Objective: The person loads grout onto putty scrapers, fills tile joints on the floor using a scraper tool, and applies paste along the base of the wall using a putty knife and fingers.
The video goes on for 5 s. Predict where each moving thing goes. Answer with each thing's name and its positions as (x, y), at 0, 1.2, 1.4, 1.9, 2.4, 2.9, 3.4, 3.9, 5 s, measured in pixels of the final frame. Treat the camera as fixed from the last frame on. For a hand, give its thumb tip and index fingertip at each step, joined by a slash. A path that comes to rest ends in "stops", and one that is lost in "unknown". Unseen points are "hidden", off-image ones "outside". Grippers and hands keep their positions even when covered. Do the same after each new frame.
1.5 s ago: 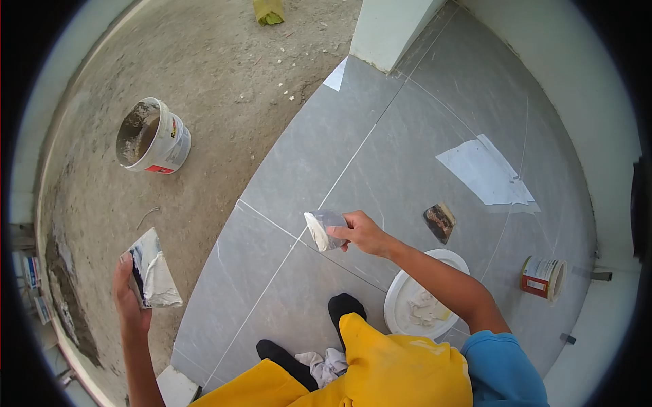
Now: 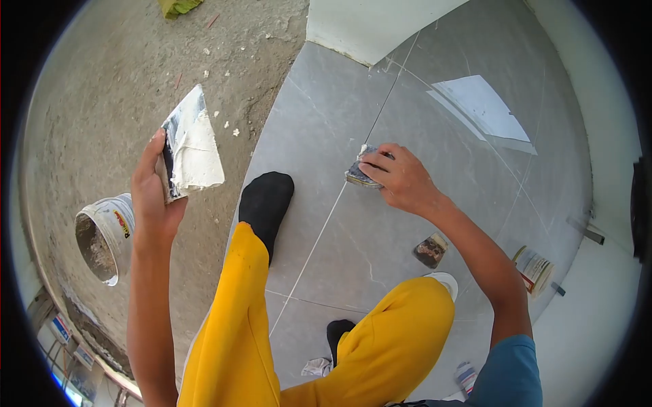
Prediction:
wide metal scraper with dark grip: (189, 146) (130, 177) (131, 181) (134, 179) (129, 189) (129, 195) (133, 193) (151, 188) (144, 187)
small blue-grey scraper: (365, 170) (402, 88) (394, 78) (418, 77) (432, 70) (428, 73) (380, 100) (361, 171) (373, 119)
left hand: (158, 132)/(178, 123) (114, 173)/(124, 161) (111, 180)/(121, 168) (115, 178)/(126, 165) (112, 190)/(122, 175) (113, 195)/(122, 183) (117, 194)/(125, 180) (132, 188)/(142, 174) (131, 189)/(143, 178)
right hand: (383, 178)/(367, 169) (418, 100)/(407, 89) (408, 88)/(398, 77) (428, 86)/(424, 73) (439, 72)/(429, 69) (438, 79)/(431, 72) (395, 110)/(387, 94) (379, 183)/(369, 168) (387, 135)/(384, 126)

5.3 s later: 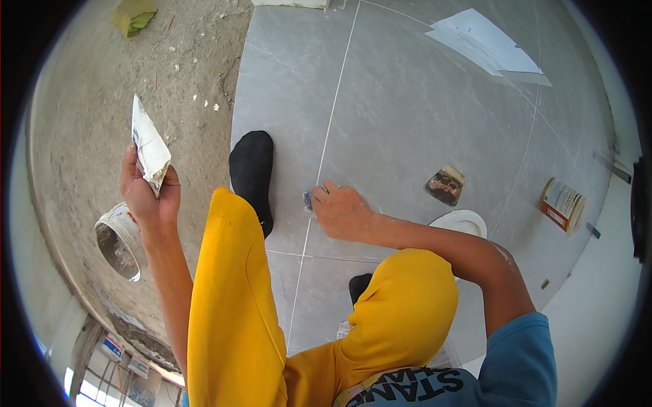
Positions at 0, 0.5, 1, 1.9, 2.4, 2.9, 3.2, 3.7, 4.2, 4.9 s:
wide metal scraper with dark grip: (149, 146) (191, 205) (199, 281) (220, 293) (205, 228) (209, 218) (183, 226) (170, 232) (177, 229) (249, 219)
small blue-grey scraper: (310, 201) (456, 214) (434, 303) (438, 245) (412, 253) (382, 262) (315, 202) (323, 160) (305, 222) (321, 274)
left hand: (131, 152)/(142, 136) (176, 213)/(190, 200) (189, 291)/(181, 268) (196, 299)/(200, 279) (172, 222)/(185, 205) (178, 214)/(192, 199) (158, 227)/(167, 211) (149, 234)/(155, 218) (155, 230)/(164, 214) (221, 213)/(239, 199)
right hand: (329, 209)/(324, 201) (465, 222)/(458, 215) (441, 307)/(437, 295) (449, 256)/(443, 232) (404, 337)/(402, 328) (399, 277)/(387, 266) (332, 211)/(319, 204) (345, 166)/(329, 156) (319, 231)/(314, 219) (322, 288)/(324, 279)

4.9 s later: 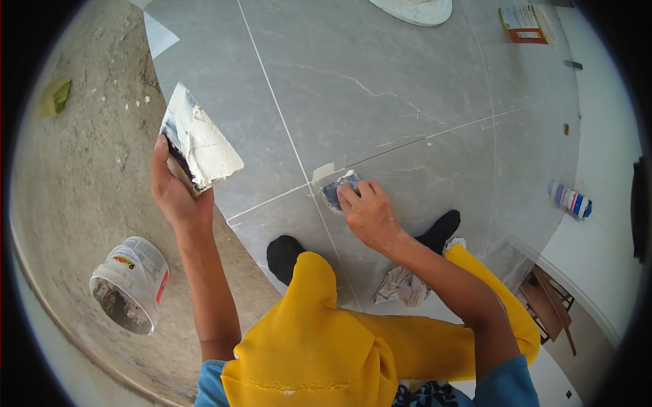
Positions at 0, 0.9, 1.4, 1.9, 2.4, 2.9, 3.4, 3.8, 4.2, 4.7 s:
wide metal scraper with dark grip: (197, 141) (214, 134) (211, 133) (215, 127) (243, 111) (221, 140) (213, 131) (219, 135) (225, 133) (229, 107)
small blue-grey scraper: (339, 190) (402, 156) (425, 148) (463, 131) (322, 175) (365, 161) (401, 150) (428, 153) (469, 135) (290, 200)
left hand: (158, 146)/(175, 123) (181, 129)/(197, 110) (181, 127)/(195, 109) (184, 121)/(199, 104) (208, 105)/(229, 89) (193, 132)/(208, 115) (185, 127)/(201, 109) (193, 132)/(209, 118) (195, 126)/(209, 111) (189, 96)/(211, 76)
right hand: (351, 207)/(345, 194) (410, 169)/(408, 161) (431, 163)/(428, 154) (462, 141)/(464, 135) (322, 198)/(329, 180) (373, 182)/(373, 165) (406, 176)/(403, 163) (442, 164)/(440, 155) (462, 148)/(462, 139) (304, 212)/(306, 203)

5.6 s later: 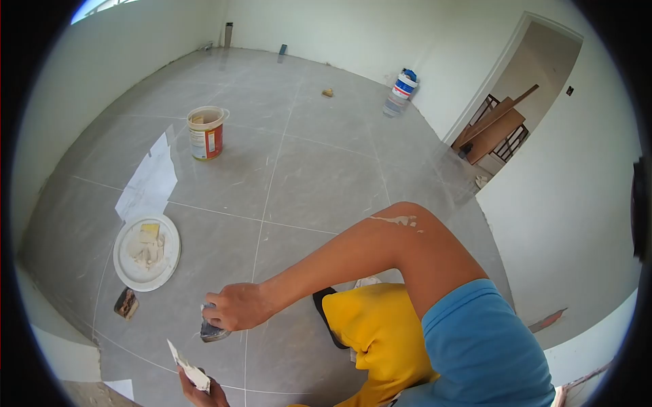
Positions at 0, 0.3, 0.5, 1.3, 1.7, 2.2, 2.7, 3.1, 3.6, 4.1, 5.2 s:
wide metal scraper with dark grip: (189, 369) (130, 320) (133, 340) outside outside outside outside outside hidden (104, 337) (121, 251)
small blue-grey scraper: (213, 326) (227, 310) (223, 310) (210, 310) (199, 245) (160, 224) (165, 219) (139, 203) (114, 235) (109, 286) (109, 286)
yellow plastic scraper: (150, 233) (150, 233) (150, 233) (150, 233) (150, 233) (150, 233) (150, 233) (150, 233) (150, 233) (150, 233) (137, 235)
left hand: (185, 368)/(181, 361) (143, 333)/(138, 325) unknown
right hand: (228, 321)/(220, 318) (239, 310)/(235, 307) unknown

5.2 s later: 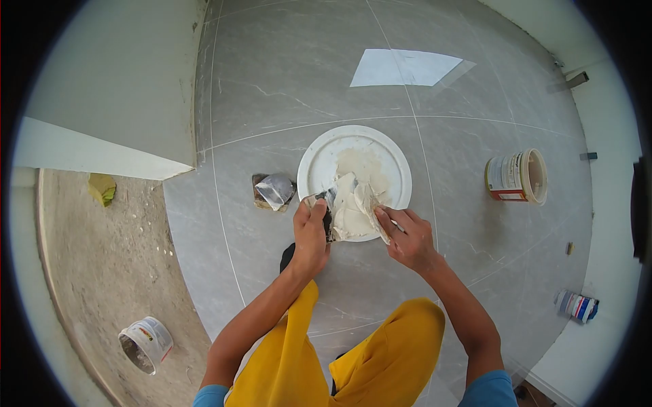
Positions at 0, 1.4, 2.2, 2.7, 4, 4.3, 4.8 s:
wide metal scraper with dark grip: (340, 209) (338, 188) (357, 209) (340, 204) (317, 187) (323, 176) hidden
yellow plastic scraper: (376, 216) (373, 223) (389, 221) (374, 230) (418, 199) (520, 185) hidden
white bucket lid with grout: (354, 181) (354, 181) (354, 181) (354, 181) (365, 185) (427, 164) hidden
left hand: (323, 198)/(329, 193) (319, 201)/(324, 185) (335, 201)/(342, 199) (322, 198)/(326, 194) (306, 161)/(308, 167) (292, 95)/(296, 117) unknown
right hand: (394, 230)/(380, 209) (376, 230)/(368, 228) (394, 226)/(392, 208) (398, 237)/(390, 227) (423, 202)/(420, 199) (528, 186)/(521, 183) unknown

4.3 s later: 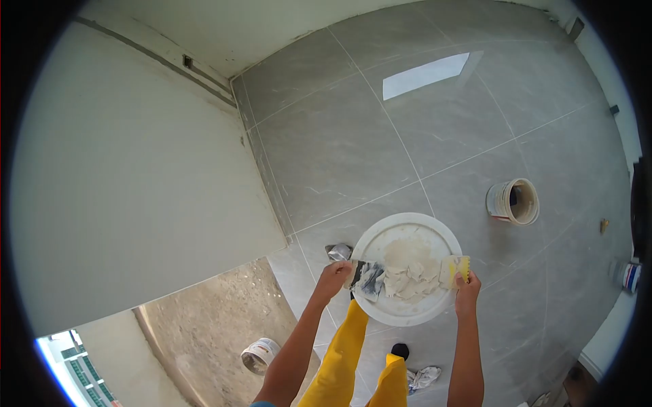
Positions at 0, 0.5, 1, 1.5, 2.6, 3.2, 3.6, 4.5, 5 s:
wide metal scraper with dark grip: (366, 279) (277, 218) (238, 53) (304, 14) (371, 68) (364, 73) (364, 73) (364, 73) hidden
yellow plastic scraper: (455, 271) (504, 155) outside outside (407, 74) (401, 81) (401, 81) hidden hidden
white bucket lid with grout: (406, 269) (348, 148) outside outside (386, 67) (380, 75) stops
left hand: (348, 265)/(351, 266) (189, 157)/(224, 166) (197, 15)/(212, 30) outside (368, 53)/(360, 52) (345, 56)/(345, 56) (325, 75)/(333, 77) (289, 158)/(291, 159) (293, 152)/(295, 151)
right hand: (457, 273)/(456, 270) (510, 160)/(507, 154) outside outside (415, 69)/(420, 72) (424, 113)/(426, 110) (431, 93)/(432, 93) (358, 213)/(359, 214) (334, 206)/(334, 210)

